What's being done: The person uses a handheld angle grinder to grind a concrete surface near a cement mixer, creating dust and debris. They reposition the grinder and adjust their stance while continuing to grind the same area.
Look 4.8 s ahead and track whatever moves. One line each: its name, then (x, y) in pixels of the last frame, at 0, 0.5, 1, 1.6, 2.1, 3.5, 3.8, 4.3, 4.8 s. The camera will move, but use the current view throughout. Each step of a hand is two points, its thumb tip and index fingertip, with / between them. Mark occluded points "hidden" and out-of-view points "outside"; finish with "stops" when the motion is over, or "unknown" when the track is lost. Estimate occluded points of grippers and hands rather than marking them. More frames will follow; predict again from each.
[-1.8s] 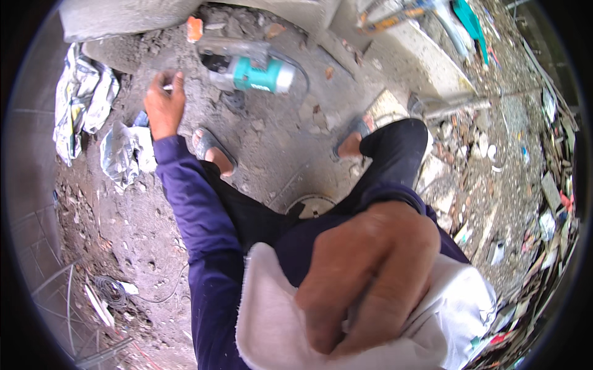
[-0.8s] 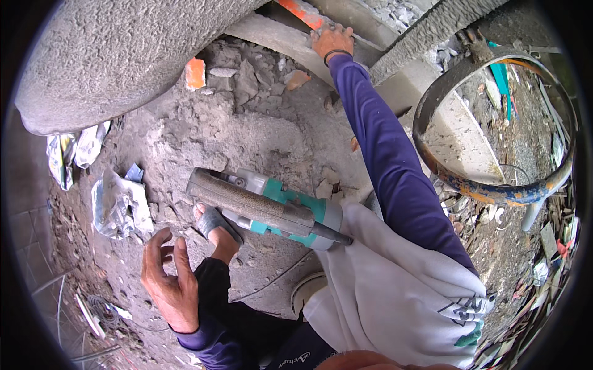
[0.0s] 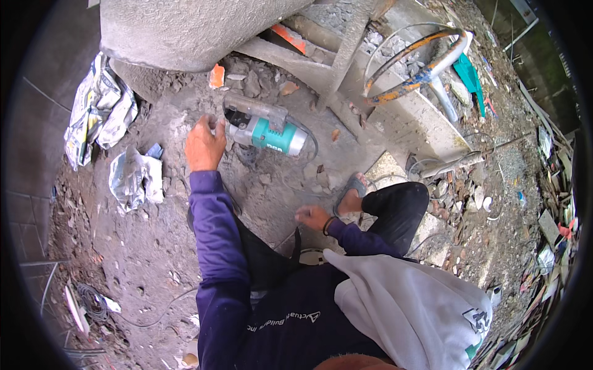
teal and grey power hammer: (262, 129) (262, 129) (263, 197) (289, 220) (302, 222) (347, 63) (348, 59) (336, 73) (336, 107)
left hand: (221, 122)/(212, 123) (207, 123)/(203, 123) (193, 133)/(188, 132) (226, 140)/(219, 138) (266, 159)/(249, 163) (242, 71)/(254, 78) (221, 76)/(233, 76) (226, 74)/(235, 75) (246, 81)/(253, 81)
right hand: (301, 217)/(302, 215) (267, 105)/(279, 87) (261, 189)/(276, 171) (289, 234)/(298, 215) (302, 230)/(305, 217) (348, 27)/(358, 36) (337, 24)/(345, 30) (331, 45)/(338, 53) (333, 114)/(338, 112)

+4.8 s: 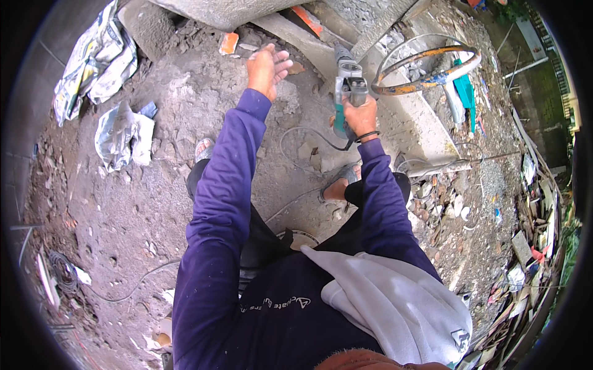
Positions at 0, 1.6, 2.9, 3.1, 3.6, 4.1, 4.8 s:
teal and grey power hammer: (349, 91) (380, 55) (366, 22) (362, 39) (348, 94) (375, 62) (338, 20)
left hand: (272, 46)/(277, 49) (351, 66)/(354, 76) (364, 36)/(359, 57) (360, 58)/(366, 67) (317, 94)/(326, 102) (356, 70)/(378, 80) (320, 18)/(348, 33)
right hand: (345, 96)/(349, 96) (396, 17)/(397, 23) outside outside/(372, 7) (359, 83)/(362, 85) (368, 21)/(374, 26) outside

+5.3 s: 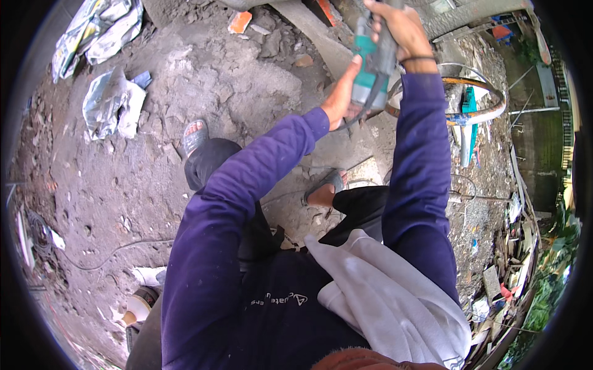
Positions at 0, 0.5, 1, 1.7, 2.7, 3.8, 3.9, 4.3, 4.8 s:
teal and grey power hammer: (374, 54) (367, 102) (347, 85) (350, 111) (315, 108) (356, 54) (352, 53) (344, 65) (351, 90)
left hand: (355, 56)/(368, 76) (348, 112)/(339, 113) (334, 111)/(322, 105) (325, 137)/(318, 115) (281, 126)/(286, 100) (327, 77)/(327, 56) (326, 77)/(325, 56) (321, 94)/(317, 69) (312, 110)/(318, 85)
right hand: outside/(370, 8) (376, 91)/(381, 92) (339, 100)/(345, 92) (365, 122)/(364, 122) (320, 122)/(320, 122) (379, 41)/(372, 47) (376, 39)/(370, 45) (360, 65)/(357, 70) (366, 96)/(364, 97)

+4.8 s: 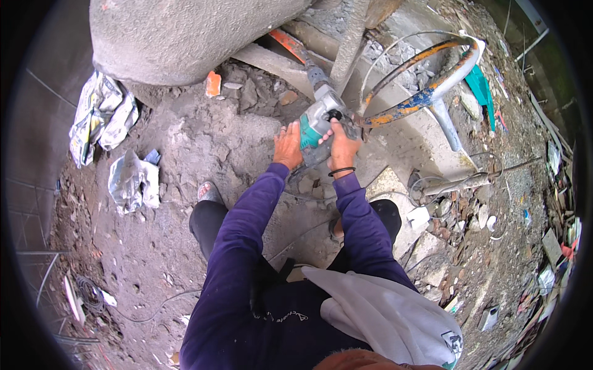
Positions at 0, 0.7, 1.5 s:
teal and grey power hammer: (322, 116) (313, 84) (299, 92)
left hand: (296, 146)/(294, 121) (298, 120)/(291, 98) (287, 123)/(285, 117)
right hand: (332, 117)/(332, 119) (318, 82)/(318, 87) (289, 97)/(295, 98)

